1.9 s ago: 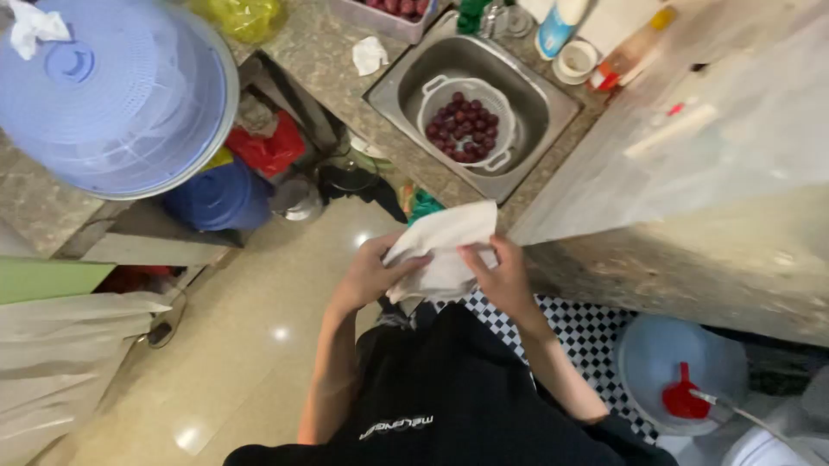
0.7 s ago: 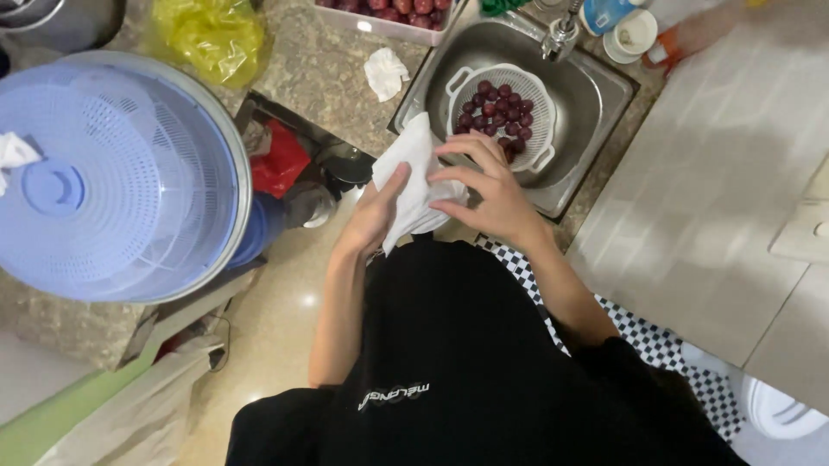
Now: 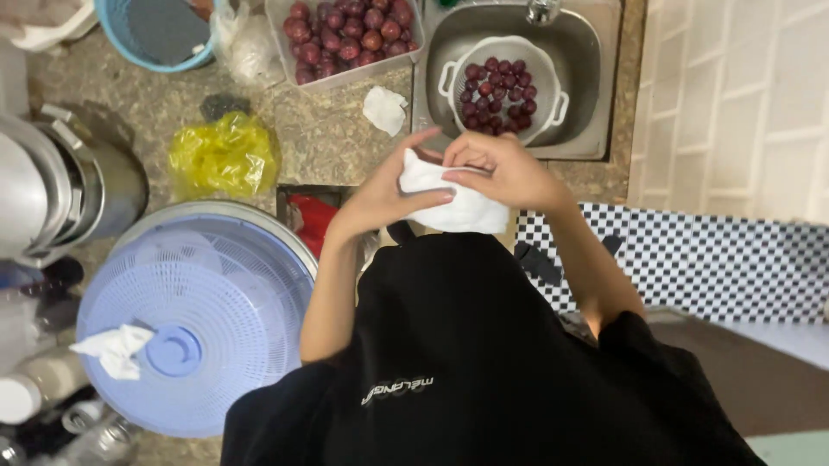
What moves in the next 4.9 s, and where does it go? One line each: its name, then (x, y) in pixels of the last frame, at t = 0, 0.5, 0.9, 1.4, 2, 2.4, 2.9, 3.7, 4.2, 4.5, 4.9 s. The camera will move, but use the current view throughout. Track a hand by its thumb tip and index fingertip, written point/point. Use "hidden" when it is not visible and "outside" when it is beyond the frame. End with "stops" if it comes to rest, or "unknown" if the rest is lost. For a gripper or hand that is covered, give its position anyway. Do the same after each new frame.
white paper towel: (453, 197) (444, 152) (428, 176) (405, 196) (358, 180) (353, 161) (393, 135) (421, 126) (446, 120) (429, 129) (439, 148)
dark red plum: hidden hidden hidden hidden hidden (446, 110) (405, 143) (425, 128) (448, 121) (439, 123) hidden
left hand: (443, 192)/(429, 123) (407, 155)/(425, 138) (433, 161)/(450, 156) (397, 173)/(402, 167) (354, 174)/(345, 158) (328, 152)/(352, 143) (388, 134)/(407, 131) (416, 133)/(407, 131) (410, 129)/(408, 116) (401, 126)/(399, 116) (399, 129)/(401, 120)
right hand: (451, 181)/(450, 165) (459, 175)/(458, 159) (451, 194)/(451, 200) (438, 178)/(435, 175) (445, 122)/(443, 124) (441, 113)/(445, 100) (399, 154)/(404, 125) (429, 145)/(425, 128) (467, 119)/(437, 114) (442, 128)/(433, 119) (454, 113)/(430, 124)

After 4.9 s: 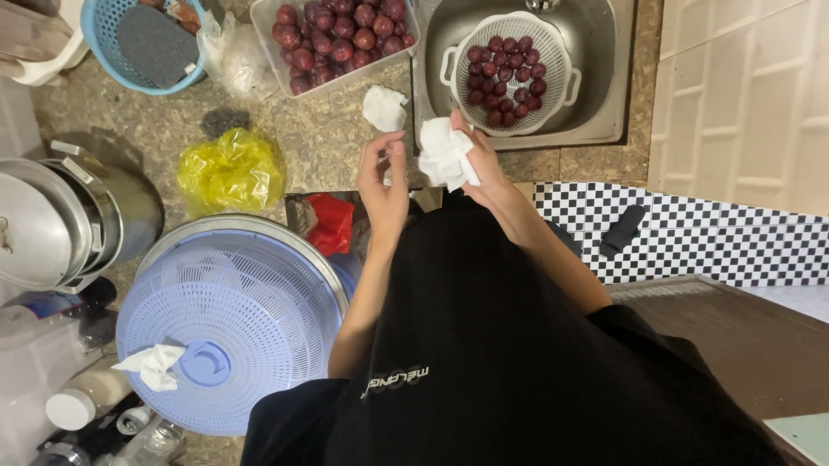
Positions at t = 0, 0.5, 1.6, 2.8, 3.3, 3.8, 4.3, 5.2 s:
white paper towel: (446, 153) (438, 154) (441, 138) (449, 136) (441, 126) (446, 135) (429, 149) (421, 135)
dark red plum: hidden hidden (429, 144) hidden (438, 120) (441, 127) (413, 131) (411, 128)
left hand: (399, 145)/(401, 135) (414, 161)/(411, 152) (433, 161)/(425, 138) (437, 169)/(436, 121) (435, 151)/(433, 102) (420, 147)/(435, 118) (405, 135)/(416, 127) (404, 136)/(395, 119)
right hand: (460, 116)/(434, 128) (456, 112)/(431, 133) (444, 146)/(436, 137) (452, 130)/(441, 126) (454, 132)/(438, 120) (452, 142)/(447, 119) (427, 153)/(430, 120) (425, 150)/(421, 120)

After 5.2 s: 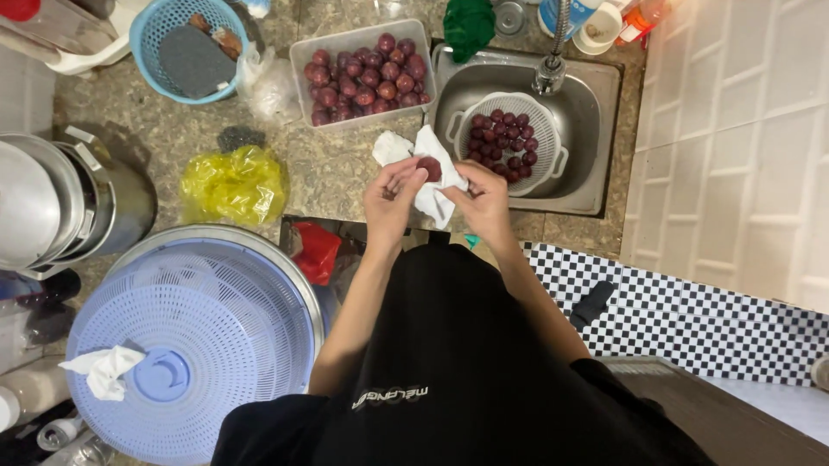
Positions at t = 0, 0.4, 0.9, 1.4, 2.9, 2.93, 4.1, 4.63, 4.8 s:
white paper towel: (437, 177) (441, 175) (437, 182) (431, 179) (476, 201) (476, 203) (548, 244) (592, 246) (595, 232)
left hand: (421, 176)/(416, 159) (412, 169)/(416, 142) (415, 174)/(430, 169) (417, 182)/(421, 164) (436, 161)/(432, 145) (443, 172)/(438, 154) (487, 160)/(490, 158) (489, 170)/(485, 158) (509, 163)/(505, 153)
right hand: (437, 191)/(440, 164) (438, 186)/(444, 147) (454, 171)/(448, 169) (433, 191)/(435, 172) (494, 189)/(470, 177) (493, 193)/(469, 180) (570, 250)/(552, 230) (621, 255)/(593, 232) (629, 245)/(597, 218)

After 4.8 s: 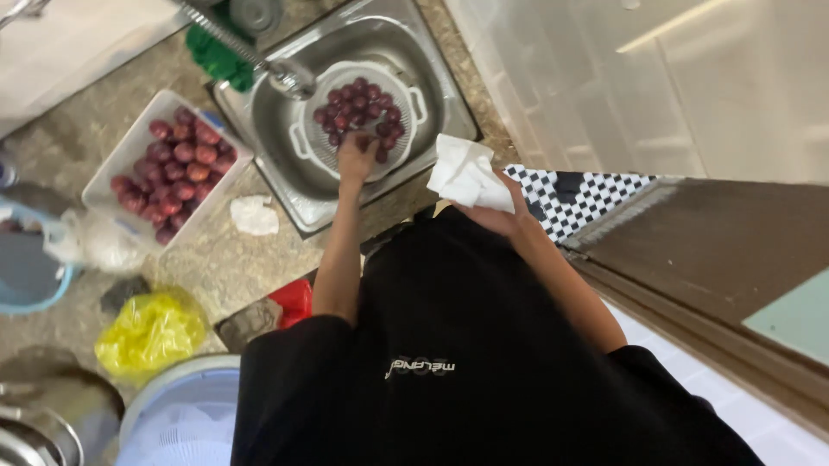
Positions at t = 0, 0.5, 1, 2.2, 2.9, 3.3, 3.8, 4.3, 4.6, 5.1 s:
white paper towel: (468, 175) (404, 168) (358, 206) (346, 212) (344, 210) (345, 216) (339, 224) (348, 215) (341, 206) (343, 207)
dark red plum: (363, 140) (369, 174) (342, 188) (331, 203) (327, 211) (317, 208) (326, 213) (324, 208) (324, 204) (322, 211)
left hand: (377, 141)/(368, 133) (374, 185)/(359, 163) (345, 223)/(333, 193) (338, 229)/(313, 204) (327, 234)/(303, 212) (327, 233)/(305, 217) (325, 235)/(306, 217) (333, 234)/(313, 214) (326, 226)/(299, 204) (340, 229)/(305, 203)
right hand: (503, 168)/(463, 159) (421, 152)/(394, 158) (351, 203)/(338, 182) (342, 220)/(321, 173) (347, 208)/(323, 184) (336, 205)/(320, 195) (332, 216)/(308, 193) (339, 198)/(325, 199) (349, 206)/(335, 198) (340, 207)/(332, 194)

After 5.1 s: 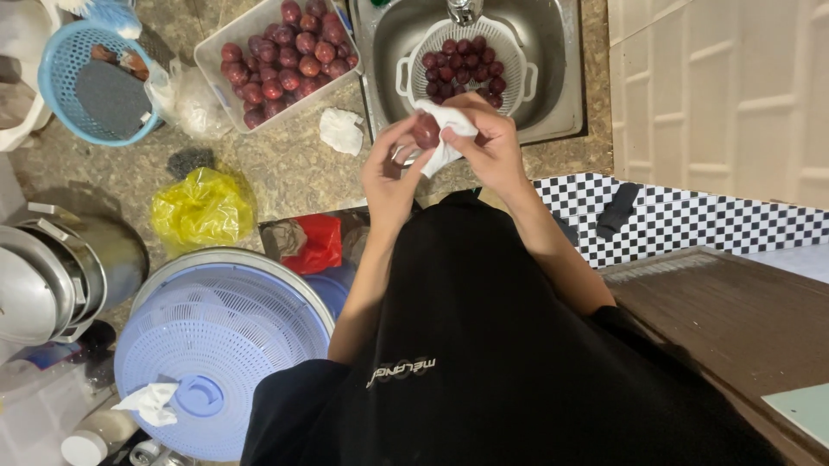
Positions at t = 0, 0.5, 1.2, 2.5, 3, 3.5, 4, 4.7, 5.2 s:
white paper towel: (446, 135) (441, 145) (445, 130) (418, 135) (422, 137) (416, 133) (425, 116) (430, 146) (471, 126)
dark red plum: (425, 131) (428, 135) (424, 127) (411, 123) (410, 126) (408, 129) (414, 114) (391, 119) (266, 86)
left hand: (433, 156)/(414, 116) (436, 155)/(422, 120) (425, 151)/(414, 116) (398, 129)/(407, 122) (397, 132)/(411, 118) (406, 133)/(407, 118) (418, 139)/(410, 102) (408, 132)/(390, 104) (290, 93)/(256, 66)
right hand: (444, 133)/(440, 118) (433, 146)/(430, 119) (438, 127)/(443, 120) (416, 143)/(413, 110) (422, 139)/(419, 115) (418, 146)/(411, 109) (426, 120)/(416, 108) (438, 124)/(419, 128) (482, 112)/(453, 112)

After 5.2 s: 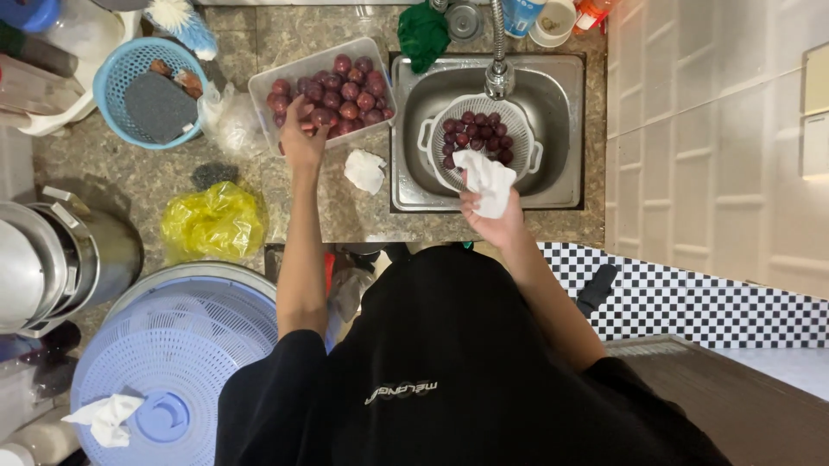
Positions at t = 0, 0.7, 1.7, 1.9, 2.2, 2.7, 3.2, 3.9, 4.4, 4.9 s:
white paper towel: (486, 181) (528, 216) (530, 221) (525, 224) (532, 194) (497, 184) (487, 197) (500, 184) stops
dark red plum: hidden hidden hidden (470, 165) (504, 187) (493, 189) (488, 185) (492, 187) (488, 181) (493, 180)
left hand: (327, 124)/(303, 96) (450, 163)/(457, 161) (450, 185)/(448, 173) (473, 175)/(475, 161) (498, 197)/(504, 177) (492, 202)/(493, 176) (494, 202)/(504, 176) (494, 202)/(499, 176) (494, 199)/(490, 172) (497, 198)/(503, 165)
right hand: (497, 171)/(471, 167) (551, 215)/(533, 203) (533, 226)/(539, 216) (528, 221)/(536, 212) (532, 189)/(541, 179) (506, 196)/(503, 174) (499, 191)/(493, 178) (504, 196)/(505, 176) (502, 185)/(503, 175) (502, 185)/(503, 170)

